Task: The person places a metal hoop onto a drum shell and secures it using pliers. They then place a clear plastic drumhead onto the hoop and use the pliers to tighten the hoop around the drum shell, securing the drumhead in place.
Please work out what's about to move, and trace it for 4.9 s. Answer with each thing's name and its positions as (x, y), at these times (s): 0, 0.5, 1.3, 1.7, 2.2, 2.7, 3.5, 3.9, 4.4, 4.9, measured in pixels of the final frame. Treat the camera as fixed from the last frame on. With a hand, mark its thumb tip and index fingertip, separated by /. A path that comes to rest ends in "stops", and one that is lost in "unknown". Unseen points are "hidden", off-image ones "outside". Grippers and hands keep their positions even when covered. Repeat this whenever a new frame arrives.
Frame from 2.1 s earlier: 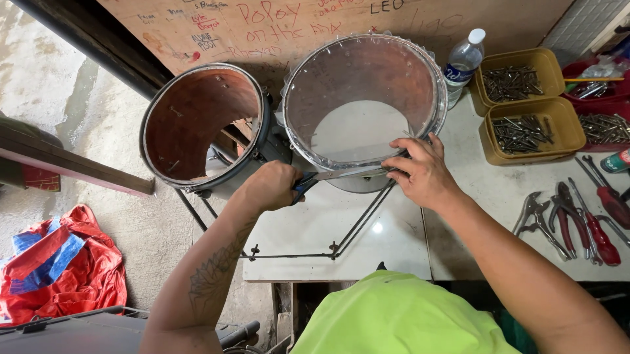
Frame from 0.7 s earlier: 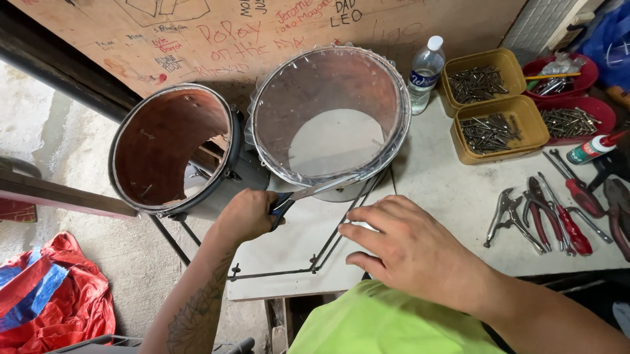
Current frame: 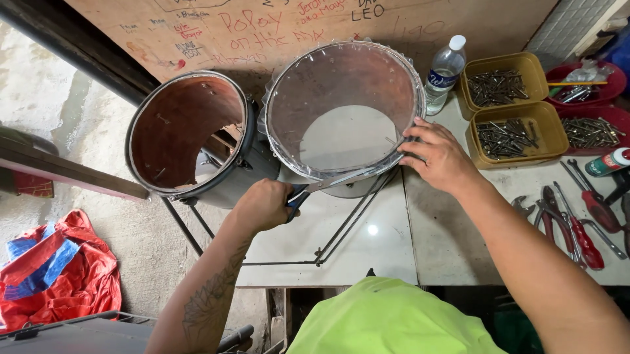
left hand: (292, 210)/(283, 205) (299, 210)/(293, 203) (283, 210)/(279, 204) (286, 210)/(281, 204) (285, 212)/(280, 205) (290, 208)/(284, 204) (289, 211)/(286, 203) (289, 209)/(284, 203) (283, 207)/(278, 204) (276, 206)/(277, 206)
right hand: (398, 160)/(399, 147) (396, 163)/(398, 151) (396, 164)/(398, 152) (395, 164)/(397, 152) (391, 165)/(394, 154) (387, 167)/(390, 156) (380, 171)/(384, 153) (375, 174)/(381, 154) (347, 187)/(340, 172) (344, 172)/(343, 164)

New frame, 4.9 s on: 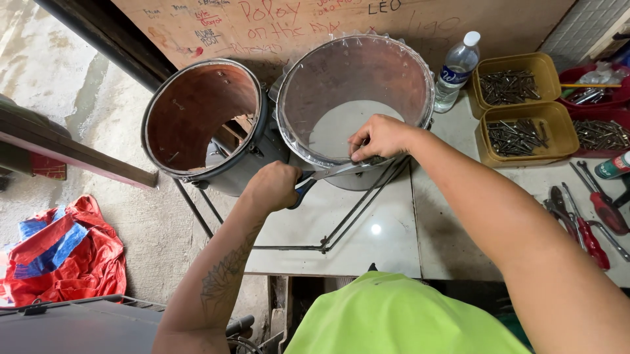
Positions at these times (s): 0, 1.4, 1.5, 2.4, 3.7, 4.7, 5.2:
blue-handled scissors: (318, 175) (304, 180) stops
right hand: (353, 161)/(352, 154) (332, 159)/(332, 153) (333, 159)/(334, 152) (335, 156)/(335, 152) (328, 139)/(334, 137) (330, 177)/(329, 172) (332, 165)/(337, 164)

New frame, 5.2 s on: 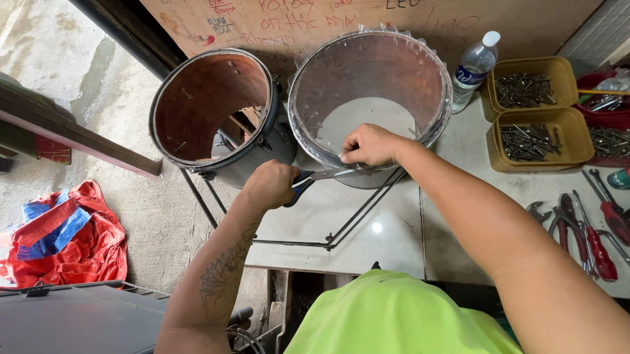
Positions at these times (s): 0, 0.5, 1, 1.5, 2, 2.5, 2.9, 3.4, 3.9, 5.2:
blue-handled scissors: (317, 176) (317, 176) (326, 176) (336, 176) (336, 174) (338, 174) (325, 176) (322, 173) (328, 176) (325, 171)
left hand: (284, 187)/(283, 189) (286, 191)/(284, 189) (298, 197)/(294, 192) (313, 194)/(307, 187) (315, 191)/(312, 183) (309, 190)/(310, 189) (297, 190)/(299, 184) (289, 185)/(293, 183) (292, 188)/(294, 190) (291, 179)/(295, 180)
right hand: (343, 162)/(347, 160) (345, 158)/(348, 156) (345, 160)/(348, 158) (346, 157)/(349, 155) (345, 155)/(347, 152) (345, 143)/(347, 142) (336, 145)/(341, 146) (344, 167)/(347, 163) (346, 160)/(348, 157) (341, 162)/(341, 158)

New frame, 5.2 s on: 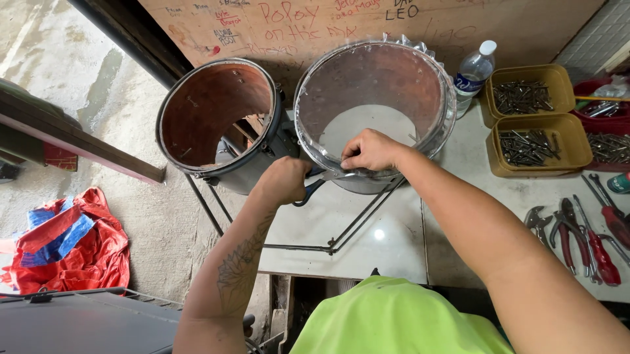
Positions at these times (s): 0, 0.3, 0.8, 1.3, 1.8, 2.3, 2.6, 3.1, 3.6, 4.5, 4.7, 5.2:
blue-handled scissors: (327, 176) (327, 178) (336, 179) (319, 178) (324, 173) (332, 177) (335, 175) (317, 172) (323, 173) (334, 177) (340, 178) (319, 171)
left hand: (294, 184)/(298, 185) (292, 187)/(294, 189) (305, 188)/(308, 189) (292, 190)/(294, 186) (291, 185)/(295, 186) (298, 189)/(300, 191) (305, 189)/(308, 191) (289, 181)/(292, 179) (290, 182)/(297, 182) (300, 188)/(303, 188) (311, 189)/(313, 189) (288, 181)/(294, 176)
right hand: (343, 167)/(343, 164) (343, 160)/(345, 158) (345, 155)/(345, 153) (336, 163)/(342, 157) (348, 160)/(350, 158) (347, 155)/(349, 153) (349, 153)/(351, 153) (339, 174)/(342, 159) (347, 167)/(353, 167) (350, 156)/(352, 155) (351, 155)/(353, 154) (332, 171)/(337, 164)

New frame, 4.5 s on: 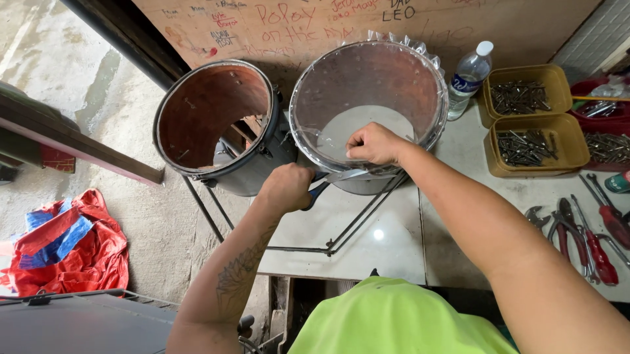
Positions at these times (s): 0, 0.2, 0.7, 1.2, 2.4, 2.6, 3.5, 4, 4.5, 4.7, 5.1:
blue-handled scissors: (332, 178) (338, 179) (317, 173) (323, 175) (332, 179) (318, 176) (324, 176) (322, 179) (328, 180) (338, 181) (319, 176)
left hand: (298, 190)/(301, 189) (309, 190)/(311, 190) (286, 182)/(292, 177) (291, 185)/(297, 186) (303, 194)/(304, 190) (289, 191)/(292, 183) (291, 188)/(299, 184) (288, 193)/(289, 190) (299, 198)/(297, 193) (308, 197)/(308, 196) (290, 191)/(293, 185)
right hand: (348, 157)/(350, 156) (349, 156)/(351, 155) (330, 172)/(335, 165) (341, 164)/(341, 160) (340, 154)/(341, 153) (329, 153)/(330, 149) (338, 165)/(341, 164) (342, 161)/(343, 159) (341, 153)/(343, 153) (343, 152)/(344, 152) (339, 137)/(341, 141)

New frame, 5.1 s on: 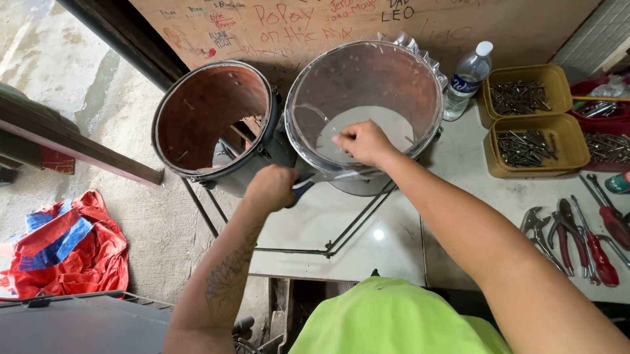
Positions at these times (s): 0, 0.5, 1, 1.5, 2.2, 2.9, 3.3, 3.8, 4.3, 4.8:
blue-handled scissors: (318, 178) (318, 175) (325, 179) (314, 177) (324, 179) (333, 184) (337, 187) (318, 179) (323, 184) (330, 184)
left hand: (289, 193)/(292, 187) (285, 190)/(288, 187) (293, 192)/(293, 192) (290, 191)/(288, 183) (288, 189)/(291, 190) (298, 198)/(300, 197) (310, 206)/(310, 201) (282, 189)/(289, 186) (288, 197)/(290, 198) (303, 203)/(301, 199)
right hand: (338, 138)/(340, 142) (341, 162)/(343, 161) (341, 153)/(343, 152) (341, 138)/(342, 139) (343, 167)/(345, 165) (344, 159)/(346, 157) (346, 150)/(348, 150) (341, 174)/(341, 170) (341, 163)/(342, 161) (343, 152)/(344, 151)

